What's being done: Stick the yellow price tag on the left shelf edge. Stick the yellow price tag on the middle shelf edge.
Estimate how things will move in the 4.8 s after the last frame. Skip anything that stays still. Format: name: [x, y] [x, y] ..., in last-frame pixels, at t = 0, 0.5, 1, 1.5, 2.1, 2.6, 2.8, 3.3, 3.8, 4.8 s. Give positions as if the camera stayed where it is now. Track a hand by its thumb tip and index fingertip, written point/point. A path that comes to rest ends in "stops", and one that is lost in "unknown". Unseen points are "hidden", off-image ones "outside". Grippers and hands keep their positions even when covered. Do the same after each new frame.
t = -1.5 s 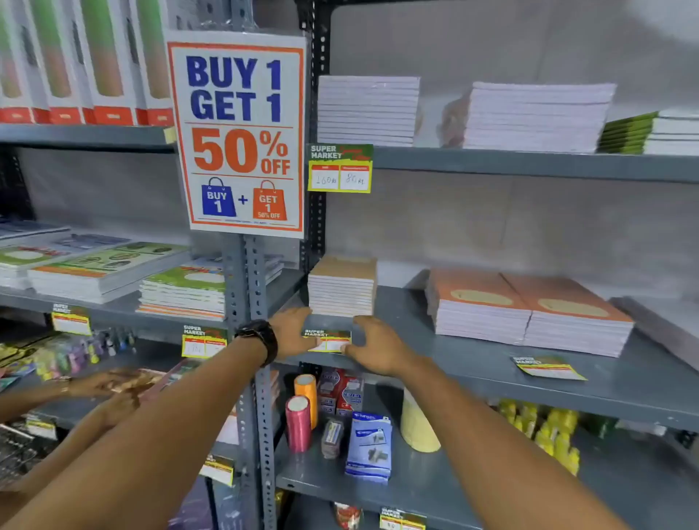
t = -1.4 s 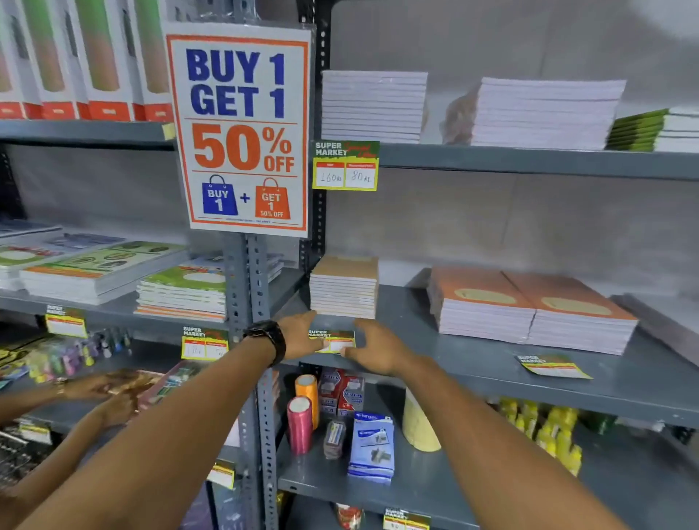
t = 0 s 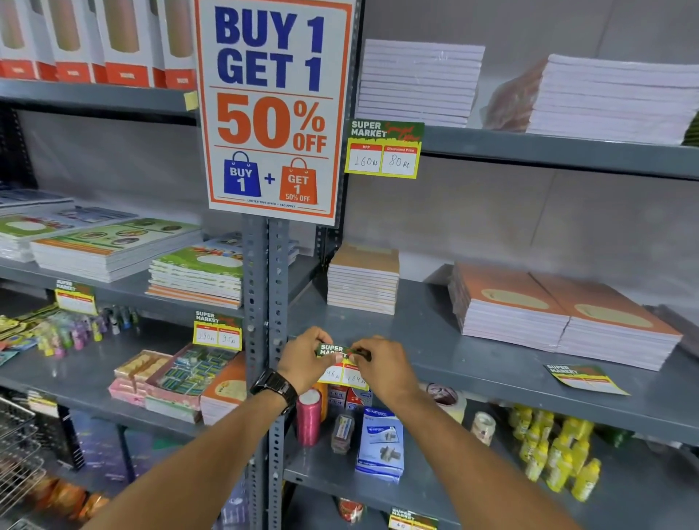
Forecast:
yellow price tag: [587, 379] [587, 379] [587, 379] [587, 379] [591, 379] [610, 373] [624, 384] [607, 422] [600, 430] [592, 424]
left hand: [340, 358]/[330, 348] [337, 354]/[321, 339] [318, 340]/[323, 345] [347, 349]/[357, 312] [578, 376]/[544, 346] [594, 365]/[597, 355] [608, 374]/[607, 365] [595, 415]/[600, 406] [590, 421]/[588, 403] [590, 410]/[572, 390]
right hand: [354, 354]/[350, 350] [353, 351]/[352, 348] [346, 352]/[355, 347] [381, 347]/[388, 326] [600, 379]/[594, 360] [610, 369]/[614, 364] [628, 379]/[631, 373] [614, 421]/[613, 417] [618, 428]/[607, 419] [617, 424]/[634, 417]

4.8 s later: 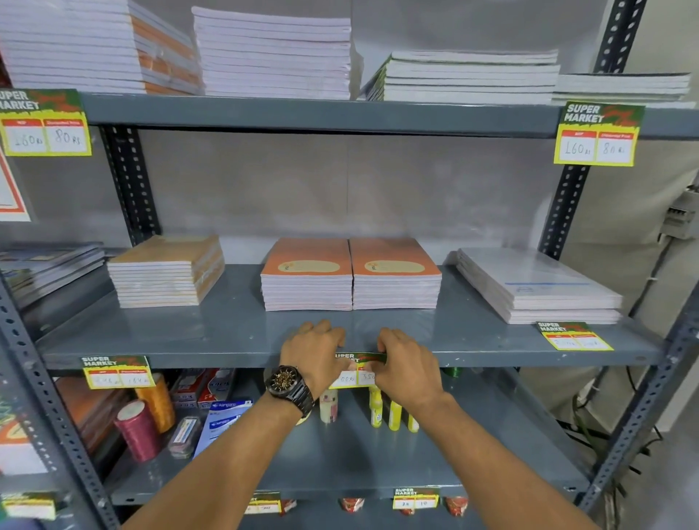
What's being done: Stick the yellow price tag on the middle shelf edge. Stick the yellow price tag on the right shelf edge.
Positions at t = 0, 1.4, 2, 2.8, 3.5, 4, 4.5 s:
yellow price tag: [575, 337] [593, 337] [569, 335] [591, 369] [583, 368] stops
left hand: [354, 358]/[341, 344] [531, 332]/[518, 333] [560, 328]/[553, 312] [589, 357]/[577, 353] [587, 354]/[566, 338] [567, 353]/[558, 348] [569, 352]/[557, 347]
right hand: [375, 365]/[384, 355] [550, 333]/[545, 328] [582, 331]/[588, 314] [602, 364]/[601, 360] [600, 360]/[608, 354] [585, 362]/[610, 355] [598, 360]/[609, 352]

